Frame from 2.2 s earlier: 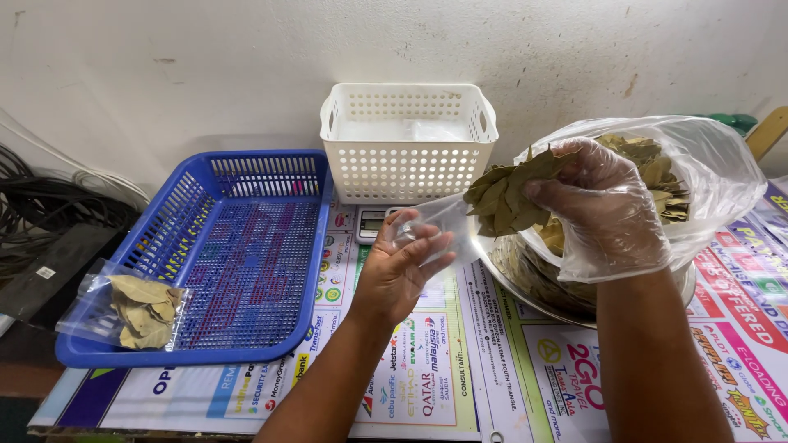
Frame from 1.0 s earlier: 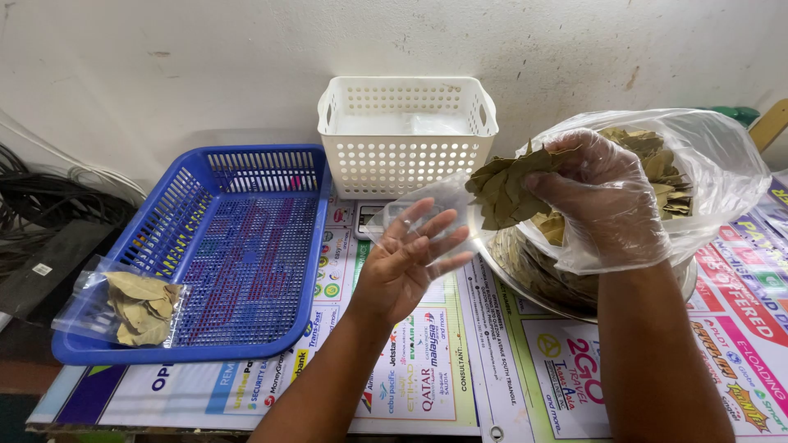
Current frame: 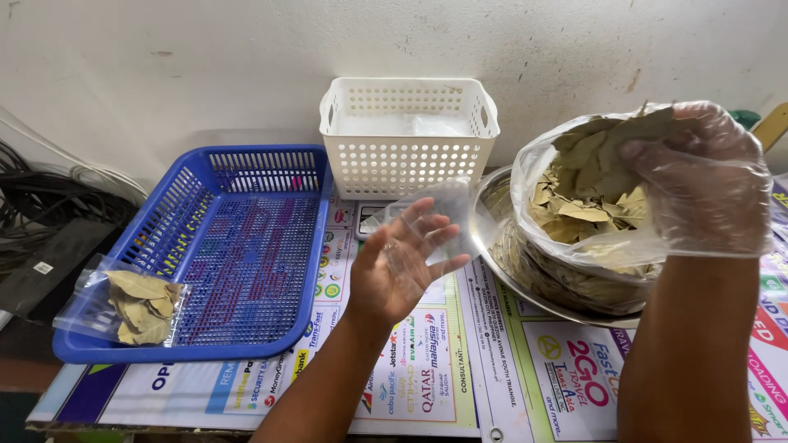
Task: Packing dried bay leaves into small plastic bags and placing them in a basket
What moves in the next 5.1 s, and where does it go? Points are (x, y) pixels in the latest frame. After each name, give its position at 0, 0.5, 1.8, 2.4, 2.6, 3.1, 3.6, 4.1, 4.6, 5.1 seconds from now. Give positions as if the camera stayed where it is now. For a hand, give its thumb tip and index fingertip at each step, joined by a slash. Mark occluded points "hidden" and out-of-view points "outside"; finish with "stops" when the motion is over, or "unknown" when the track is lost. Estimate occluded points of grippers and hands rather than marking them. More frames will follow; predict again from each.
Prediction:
bunch of dried bay leaves: (609, 148) (497, 218) (622, 154) hidden hidden hidden hidden hidden hidden hidden
left hand: (384, 227)/(428, 204) (345, 220)/(427, 193) (432, 240)/(419, 229) (436, 247)/(427, 230) (436, 248)/(428, 231) (431, 243)/(424, 226) (429, 241)/(432, 225) (441, 250)/(439, 231) (433, 244)/(432, 224) (424, 232)/(421, 227)
right hand: (626, 155)/(656, 119) (513, 214)/(513, 188) (627, 154)/(646, 132) (589, 156)/(591, 174) (507, 217)/(499, 207) (509, 240)/(499, 258) (500, 231)/(477, 221) (492, 232)/(465, 207) (481, 238)/(477, 224) (467, 230)/(468, 235)

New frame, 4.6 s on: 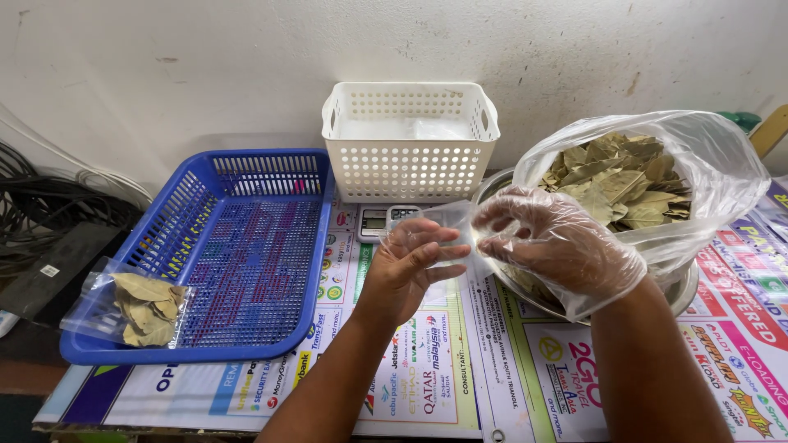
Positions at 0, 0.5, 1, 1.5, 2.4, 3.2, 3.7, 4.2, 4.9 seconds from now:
small clear plastic bag: (436, 234) (438, 230) (435, 225) (447, 240) (459, 249) (459, 247) stops
bunch of dried bay leaves: hidden hidden hidden hidden hidden (592, 169) (567, 186) (602, 158) (503, 232)
left hand: (433, 247)/(432, 227) (424, 235)/(422, 230) (428, 234)/(423, 224) (426, 243)/(418, 204) (476, 285)/(452, 216) (474, 284)/(451, 216) (472, 284)/(447, 213) (472, 281)/(447, 215) (463, 268)/(425, 206)
right hand: (481, 240)/(477, 227) (467, 233)/(468, 238) (475, 221)/(470, 218) (472, 237)/(460, 247) (639, 191)/(648, 163) (632, 186)/(618, 161) (592, 190)/(575, 167) (624, 165)/(628, 146) (520, 230)/(513, 223)

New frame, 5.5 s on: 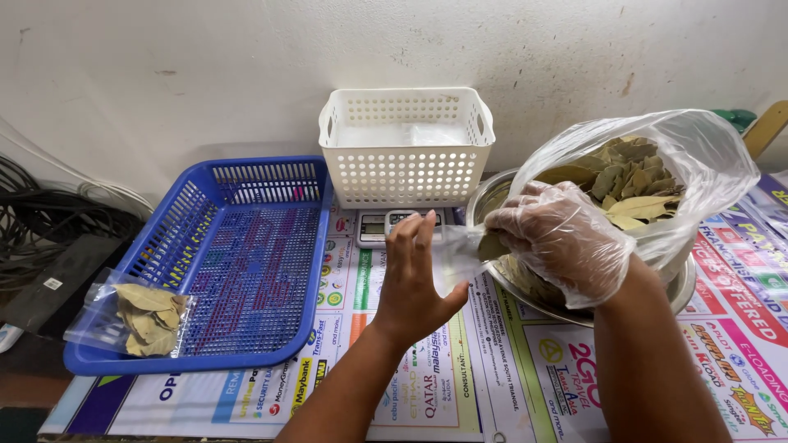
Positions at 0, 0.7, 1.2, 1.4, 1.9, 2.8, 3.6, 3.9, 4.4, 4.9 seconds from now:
small clear plastic bag: (456, 253) (460, 256) (462, 241) (459, 235) (460, 235) (457, 241) (453, 244) (449, 240) (450, 245) (446, 247)
bunch of dried bay leaves: (495, 242) (489, 232) (491, 236) (479, 227) (470, 238) (464, 244) (455, 249) (452, 242) (449, 248) (445, 251)
left hand: (464, 279)/(434, 215) (453, 258)/(419, 228) (424, 253)/(424, 224) (430, 267)/(435, 205) (439, 255)/(434, 217) (445, 259)/(437, 213) (443, 261)/(434, 213) (449, 262)/(447, 217) (439, 262)/(441, 210) (446, 266)/(455, 222)
right hand: (496, 234)/(491, 231) (516, 223)/(502, 212) (514, 215)/(498, 204) (504, 217)/(489, 200) (521, 195)/(510, 177) (493, 211)/(473, 202) (493, 236)/(479, 238) (465, 220)/(468, 223) (484, 225)/(478, 223) (476, 213)/(476, 209)

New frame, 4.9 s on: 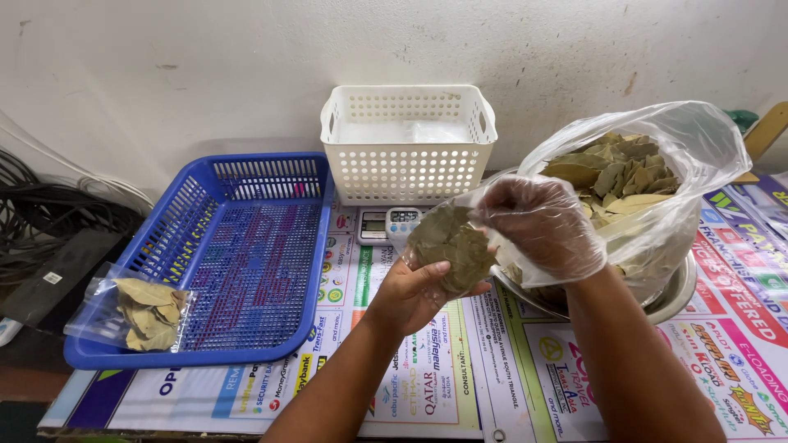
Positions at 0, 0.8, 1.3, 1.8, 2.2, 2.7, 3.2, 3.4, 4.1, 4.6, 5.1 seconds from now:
small clear plastic bag: (449, 245) (453, 240) (454, 239) (455, 243) (453, 243) (449, 243) (452, 246) (448, 245) (449, 229) (308, 245) (148, 301)
small bunch of dried bay leaves: hidden hidden (639, 165) (664, 117) (532, 167) (470, 232) hidden hidden hidden hidden hidden
left hand: (449, 264)/(459, 220) (433, 254)/(457, 215) (428, 245)/(452, 219) (428, 248)/(454, 215) (425, 253)/(436, 209) (439, 263)/(443, 204) (445, 269)/(451, 206) (443, 266)/(454, 215) (425, 253)/(366, 181) (307, 261)/(303, 258) (131, 303)/(147, 294)
right hand: (479, 211)/(479, 207) (629, 185)/(615, 157) (646, 175)/(645, 163) (674, 124)/(688, 121) (546, 174)/(554, 176) (463, 235)/(465, 236) (478, 216)/(475, 221) (479, 213)/(479, 219) (494, 223)/(492, 213) (468, 243)/(458, 208) (494, 228)/(482, 205)

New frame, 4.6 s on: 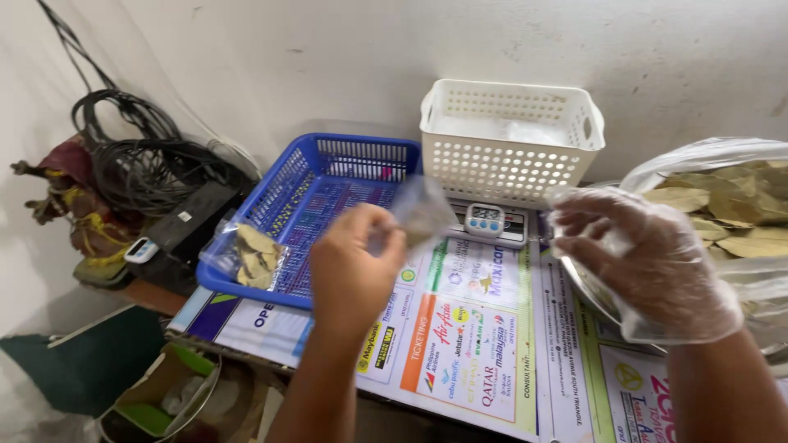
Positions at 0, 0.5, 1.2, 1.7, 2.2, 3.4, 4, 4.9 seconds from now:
small clear plastic bag: (416, 215) (258, 247) (254, 248) (268, 255) (270, 245) stops
small clear plastic bag: hidden hidden hidden hidden hidden (606, 147) (586, 194) (573, 221)
left hand: (394, 237)/(392, 233) (239, 248)/(251, 243) (235, 246)/(236, 234) (261, 227)/(242, 212) (460, 127)/(469, 129) (566, 144)/(568, 143) (568, 192)/(567, 176) (564, 205)/(568, 207)
right hand: (556, 247)/(552, 210) (589, 236)/(579, 211) unknown

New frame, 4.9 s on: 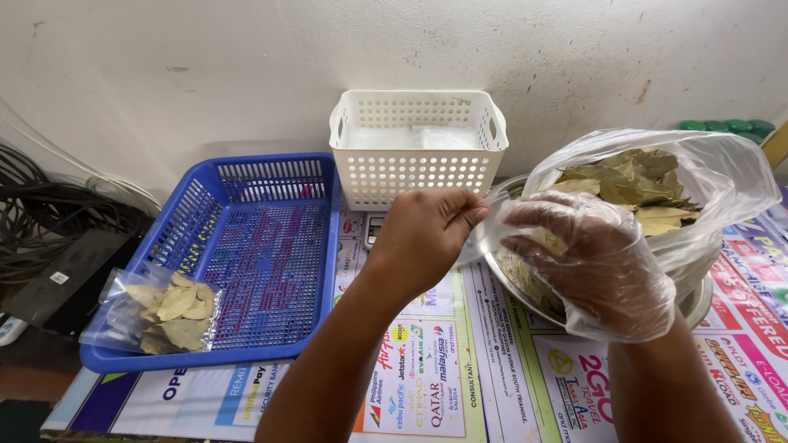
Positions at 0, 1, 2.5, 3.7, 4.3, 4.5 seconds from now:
small clear plastic bag: (495, 226) (509, 187) (485, 239) stops
left hand: (484, 212)/(488, 213) (331, 297)/(327, 284) (484, 258)/(463, 207) (513, 288)/(433, 196) (502, 281)/(451, 203) (505, 285)/(443, 205)
right hand: (508, 237)/(509, 216) (577, 211)/(544, 190) (498, 259)/(497, 226) (516, 241)/(484, 211) (678, 185)/(648, 160) (640, 177)/(644, 162)

